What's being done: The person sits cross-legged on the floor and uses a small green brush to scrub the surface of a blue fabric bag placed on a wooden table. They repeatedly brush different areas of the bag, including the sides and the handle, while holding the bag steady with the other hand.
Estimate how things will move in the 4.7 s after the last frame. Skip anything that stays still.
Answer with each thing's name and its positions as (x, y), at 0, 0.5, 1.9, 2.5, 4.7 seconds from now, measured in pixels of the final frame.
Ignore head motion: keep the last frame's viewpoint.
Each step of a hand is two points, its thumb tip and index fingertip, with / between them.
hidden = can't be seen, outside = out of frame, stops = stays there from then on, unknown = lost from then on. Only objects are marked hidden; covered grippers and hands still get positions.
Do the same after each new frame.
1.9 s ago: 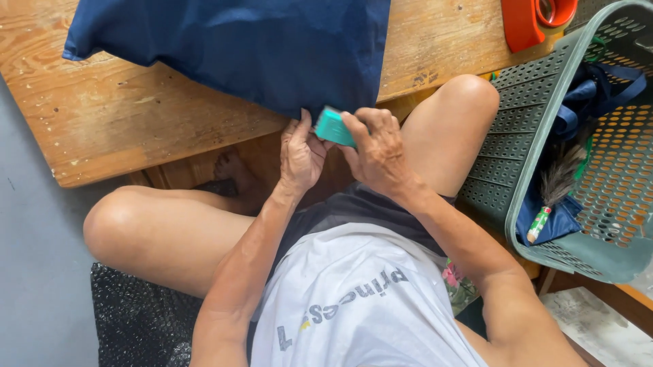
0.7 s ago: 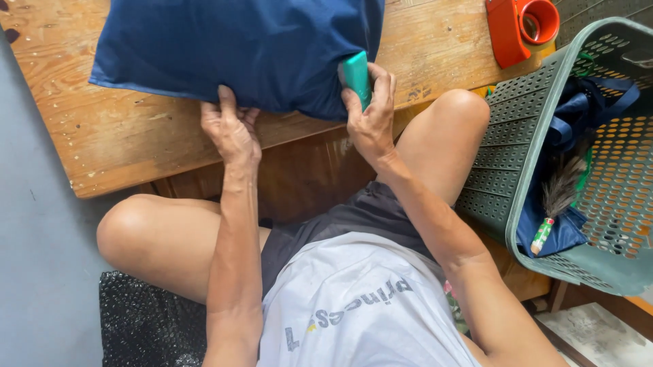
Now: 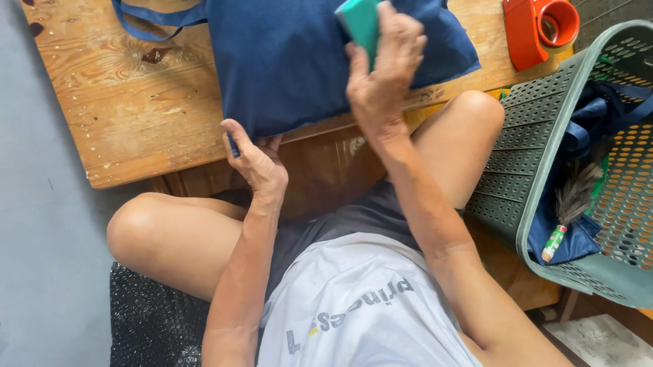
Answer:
blue fabric bag: (321, 51) (353, 37) (353, 43) (356, 47) (288, 7)
small green brush: (362, 22) (322, 64) (289, 116) (300, 132) (234, 28)
left hand: (223, 128)/(229, 118) (303, 136)/(311, 132) (233, 121)/(279, 82) (253, 112)/(305, 94) (204, 25)/(197, 34)
right hand: (360, 43)/(394, 11) (317, 86)/(339, 46) (297, 116)/(286, 101) (307, 142)/(303, 112) (252, 16)/(226, 1)

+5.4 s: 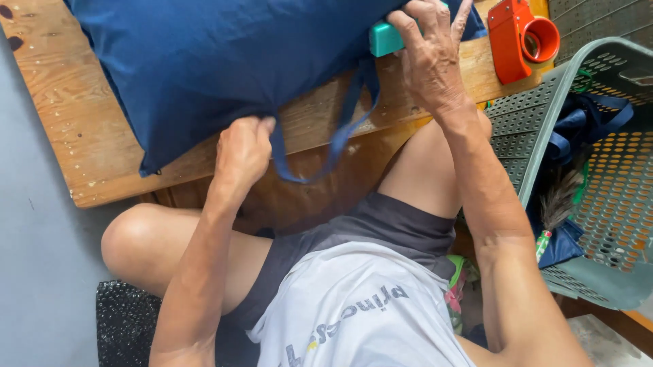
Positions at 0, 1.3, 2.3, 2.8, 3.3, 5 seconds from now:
blue fabric bag: (235, 51) outside (276, 2) (288, 10) (285, 14) (291, 11)
small green brush: (388, 38) outside hidden hidden (440, 22) (486, 38)
left hand: (269, 120)/(261, 143) (307, 65)/outside (301, 64)/outside (297, 74)/outside (250, 63)/outside (403, 73)/(391, 74)
right hand: (411, 46)/(392, 19) outside unknown

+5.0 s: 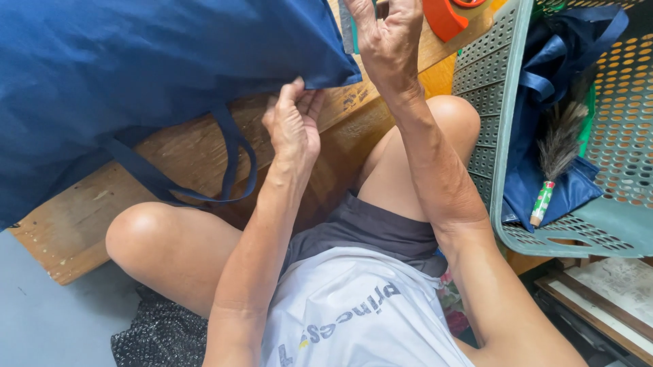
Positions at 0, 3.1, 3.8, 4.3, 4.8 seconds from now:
blue fabric bag: (143, 61) (98, 91) (109, 99) (115, 104) (114, 93)
small green brush: (352, 29) hidden (141, 93) (185, 36) (110, 134)
left hand: (301, 78)/(292, 81) (40, 46)/(27, 49) unknown

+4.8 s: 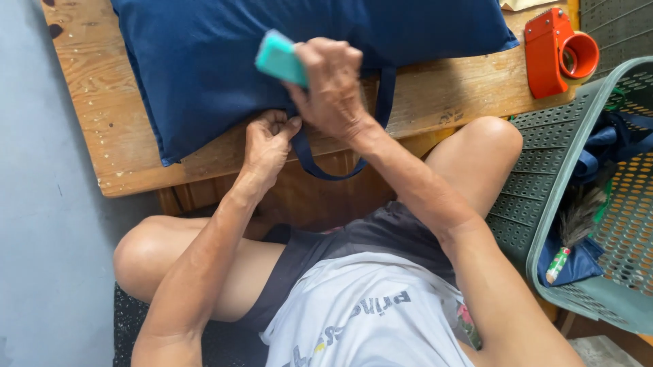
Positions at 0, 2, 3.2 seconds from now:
blue fabric bag: (286, 31) (277, 25) (260, 45)
small green brush: (284, 61) hidden (324, 21)
left hand: (298, 121)/(291, 124) (214, 48)/(146, 52) (180, 55)/(154, 47)

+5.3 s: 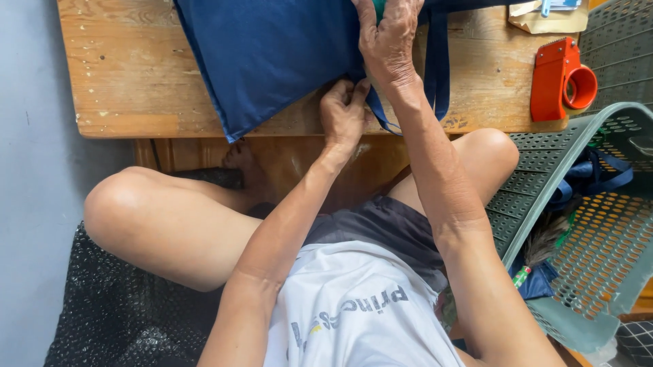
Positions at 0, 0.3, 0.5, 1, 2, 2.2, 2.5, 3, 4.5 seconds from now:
blue fabric bag: (286, 36) (284, 34) (269, 32) (297, 19) (301, 27) (300, 26) (266, 34) (293, 34) (285, 30)
small green brush: hidden hidden (282, 38) (238, 57) (231, 96) (250, 141) (295, 18) (303, 108) hidden
left hand: (365, 81)/(356, 103) (262, 121)/(264, 124) (219, 126)/(234, 130) (220, 128)/(232, 127) (229, 133)/(236, 132) (221, 132)/(232, 127) (239, 105)/(225, 91) (249, 95)/(232, 84) (299, 68)/(290, 57)

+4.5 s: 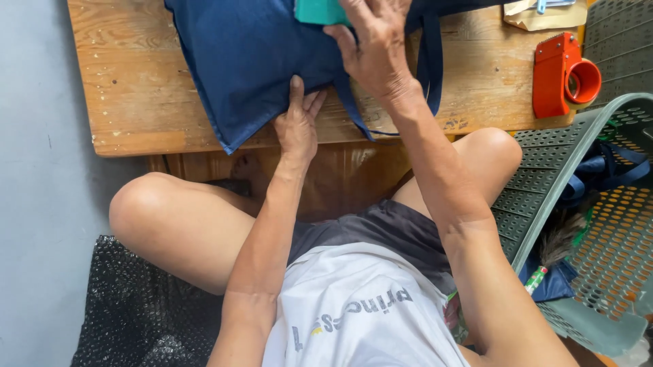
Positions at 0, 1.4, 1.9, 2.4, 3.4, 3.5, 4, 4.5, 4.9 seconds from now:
blue fabric bag: (281, 46) (288, 26) (286, 25) (286, 28) (297, 44) (297, 46) (293, 40) outside (275, 2)
small green brush: hidden hidden outside outside (259, 72) (291, 107) (394, 87) outside outside
left hand: (295, 81)/(287, 70) (312, 103)/(312, 97) (218, 123)/(230, 110) (262, 99)/(271, 110) (260, 98)/(267, 107) (259, 98)/(266, 107) (267, 106)/(271, 118) (297, 69)/(293, 87) (263, 50)/(268, 57)

